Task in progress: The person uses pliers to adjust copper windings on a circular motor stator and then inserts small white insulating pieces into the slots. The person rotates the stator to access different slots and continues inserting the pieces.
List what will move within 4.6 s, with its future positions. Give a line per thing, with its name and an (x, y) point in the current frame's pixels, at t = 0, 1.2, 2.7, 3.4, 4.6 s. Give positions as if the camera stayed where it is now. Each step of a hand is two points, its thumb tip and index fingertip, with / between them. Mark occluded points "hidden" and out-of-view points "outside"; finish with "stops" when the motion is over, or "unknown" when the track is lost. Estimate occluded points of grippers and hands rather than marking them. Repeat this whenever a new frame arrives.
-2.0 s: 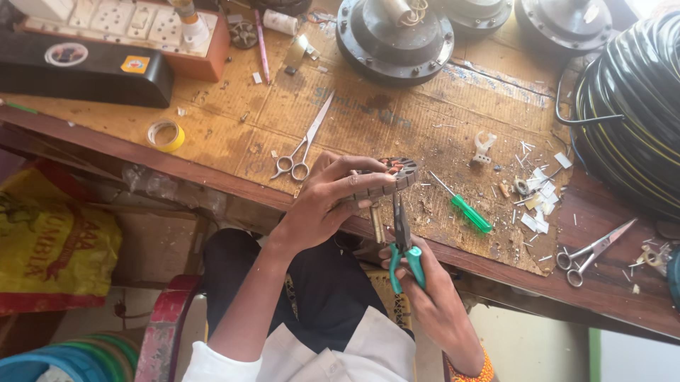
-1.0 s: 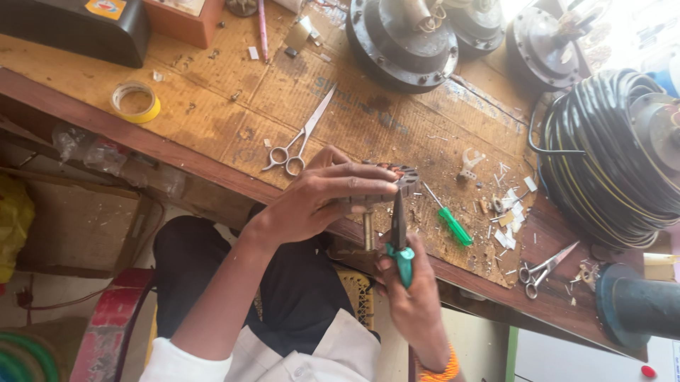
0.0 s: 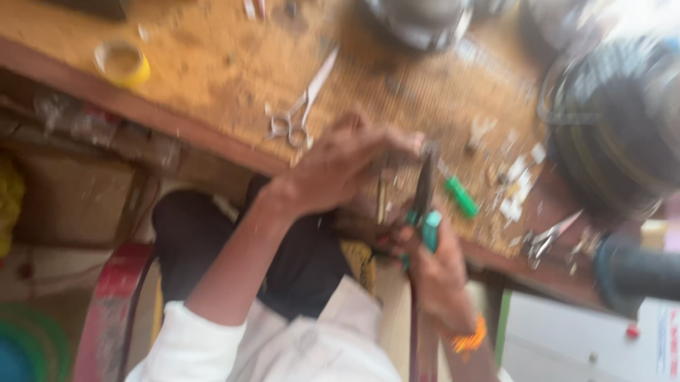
circular motor stator with copper windings and shaft: (389, 157) (402, 168) (405, 174) (411, 177) (408, 183)
needle-nose pliers with teal handles: (423, 215) (432, 229) (441, 242) (448, 253) (457, 260)
left hand: (398, 178)/(416, 155) (391, 187)/(422, 166) (392, 189)/(430, 176) (398, 197)/(435, 188) (393, 200)/(433, 194)
right hand: (401, 235)/(406, 211) (431, 265)/(413, 220) (437, 275)/(407, 239) (447, 280)/(409, 243) (462, 288)/(442, 247)

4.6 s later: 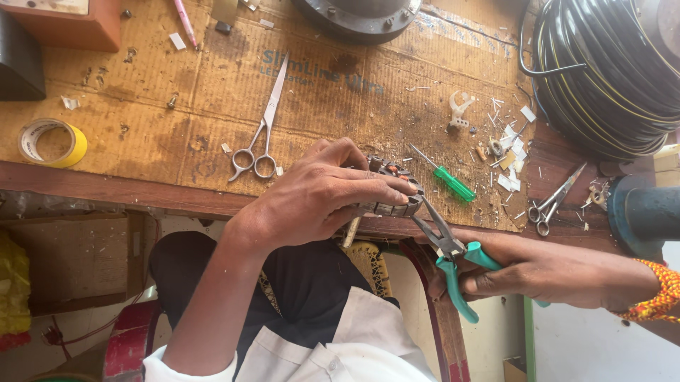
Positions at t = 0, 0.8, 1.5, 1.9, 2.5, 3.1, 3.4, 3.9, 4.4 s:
circular motor stator with copper windings and shaft: (380, 191) (379, 192) (362, 121) (357, 111) (348, 110) (348, 109) (350, 117) (353, 136) (367, 179)
needle-nose pliers with teal handles: (455, 253) (458, 250) (484, 234) (493, 63) (428, 82) (401, 90) (414, 95) (484, 91) (493, 150)
left hand: (370, 212)/(408, 199) (364, 211)/(402, 203) (354, 136)/(360, 95) (352, 113)/(350, 78) (344, 108)/(337, 83) (347, 116)/(342, 79) (346, 113)/(340, 79) (341, 156)/(349, 120) (349, 212)/(379, 191)
right hand: (464, 285)/(438, 238) (456, 272)/(436, 269) (497, 258)/(481, 211) (479, 97)/outside (417, 99)/(413, 4) (408, 105)/(394, 26) (406, 116)/(411, 25) (464, 112)/(490, 33) (484, 184)/(494, 120)

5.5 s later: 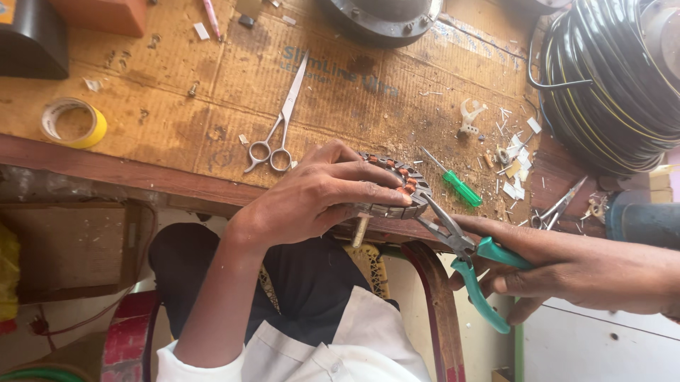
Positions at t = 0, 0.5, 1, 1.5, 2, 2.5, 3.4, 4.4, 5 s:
circular motor stator with copper windings and shaft: (385, 190) (381, 195) (384, 197) (386, 200) (384, 204) (366, 126) (366, 123) (373, 136) (376, 143)
needle-nose pliers with teal handles: (469, 251) (462, 261) (464, 264) (466, 266) (462, 270) (478, 255) (452, 156) (465, 196) (491, 200)
left hand: (360, 211)/(409, 197) (371, 219)/(412, 206) (367, 219)/(412, 208) (361, 217)/(410, 213) (365, 222)/(397, 213) (350, 145)/(349, 109) (364, 147)/(349, 104) (367, 159)/(362, 113) (371, 171)/(374, 131)
right hand: (494, 278)/(461, 221) (494, 294)/(459, 238) (485, 291)/(456, 242) (473, 295)/(441, 264) (478, 298)/(444, 272) (477, 276)/(464, 238) (441, 185)/(418, 143) (451, 222)/(432, 170) (483, 225)/(465, 170)

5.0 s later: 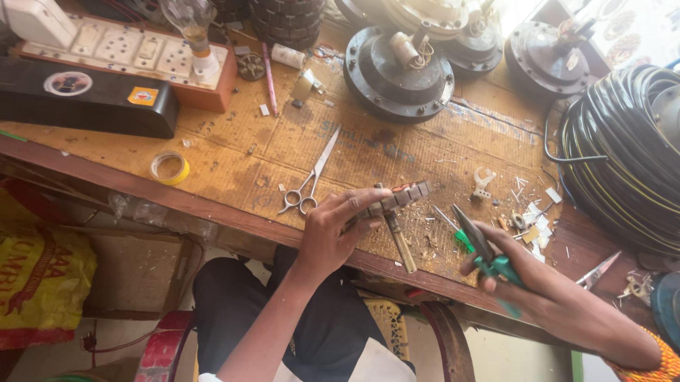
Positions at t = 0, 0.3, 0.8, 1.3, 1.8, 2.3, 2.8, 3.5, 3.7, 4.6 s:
circular motor stator with copper windings and shaft: (387, 201) (405, 218) (402, 215) (397, 215) (400, 219) (405, 231) (402, 218) (406, 229) (400, 224) (400, 194)
needle-nose pliers with teal handles: (488, 258) (474, 296) (468, 268) (472, 266) (473, 259) (490, 281) (491, 195) (461, 164) (461, 164) (454, 171)
left hand: (382, 224)/(384, 190) (390, 239)/(408, 221) (388, 238)/(407, 220) (386, 237)/(404, 219) (386, 239)/(409, 223) (393, 258)/(412, 239) (385, 237)/(401, 211) (381, 248)/(404, 235) (387, 225)/(409, 184) (393, 200)/(389, 181)
right hand: (487, 284)/(472, 231) (484, 324)/(471, 270) (481, 298)/(465, 255) (495, 294)/(475, 244) (486, 285)/(455, 243) (518, 310)/(481, 262) (491, 213)/(483, 177) (472, 225)/(458, 202) (442, 274)/(427, 237) (460, 181)/(467, 166)

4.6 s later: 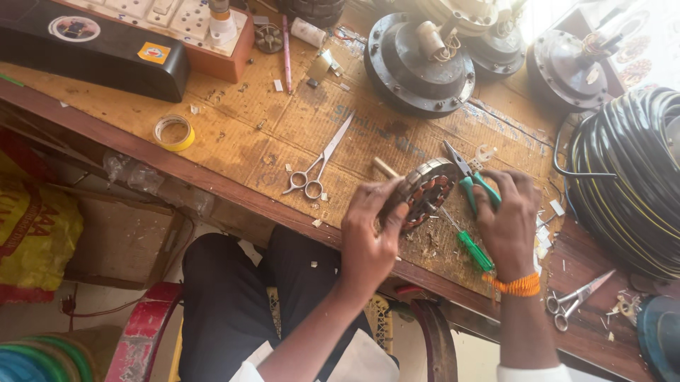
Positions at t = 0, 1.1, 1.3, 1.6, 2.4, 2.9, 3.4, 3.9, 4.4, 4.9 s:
circular motor stator with copper windings and shaft: (418, 196) (404, 217) (409, 224) (406, 226) (405, 230) (405, 230) (405, 231) (407, 230) (403, 231) (393, 197)
needle-nose pliers with teal handles: (470, 177) (426, 283) (427, 289) (433, 284) (428, 299) (429, 300) (478, 306) (471, 190) (457, 186) (457, 186)
left hand: (410, 202)/(407, 182) (414, 231)/(415, 214) (419, 242)/(425, 225) (423, 252)/(426, 233) (421, 261)/(428, 246) (417, 255)/(421, 242) (420, 261)/(423, 245) (418, 261)/(413, 240) (414, 276)/(415, 260) (332, 258)/(328, 254)
right hand: (474, 188)/(484, 174) (418, 307)/(427, 256) (417, 307)/(430, 259) (424, 301)/(446, 251) (411, 304)/(432, 263) (414, 307)/(425, 263) (455, 310)/(462, 270) (455, 194)/(466, 169) (404, 195)/(394, 178) (408, 180)/(402, 155)

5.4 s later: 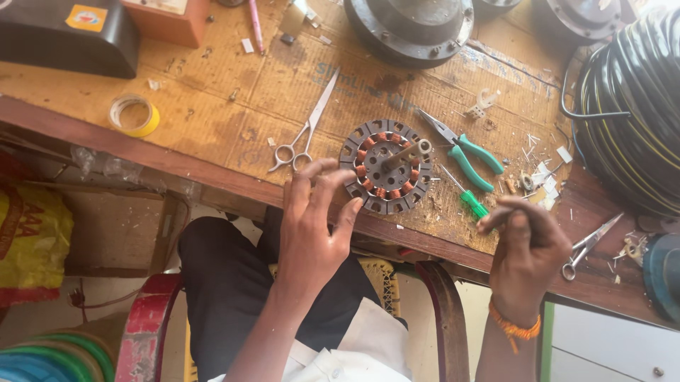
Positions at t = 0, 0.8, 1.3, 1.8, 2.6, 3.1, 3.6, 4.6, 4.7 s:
left hand: (358, 203)/(348, 176) (348, 194)/(344, 167) (293, 187)/(292, 173) (321, 216)/(318, 206) (195, 249)/(207, 239) unknown
right hand: (513, 214)/(501, 204) (427, 196)/(424, 182) (427, 191)/(424, 187) (419, 197)/(416, 193) (450, 242)/(457, 221) (562, 210)/(563, 203) (558, 204)/(562, 197) (404, 302)/(407, 280) (396, 299)/(404, 282)

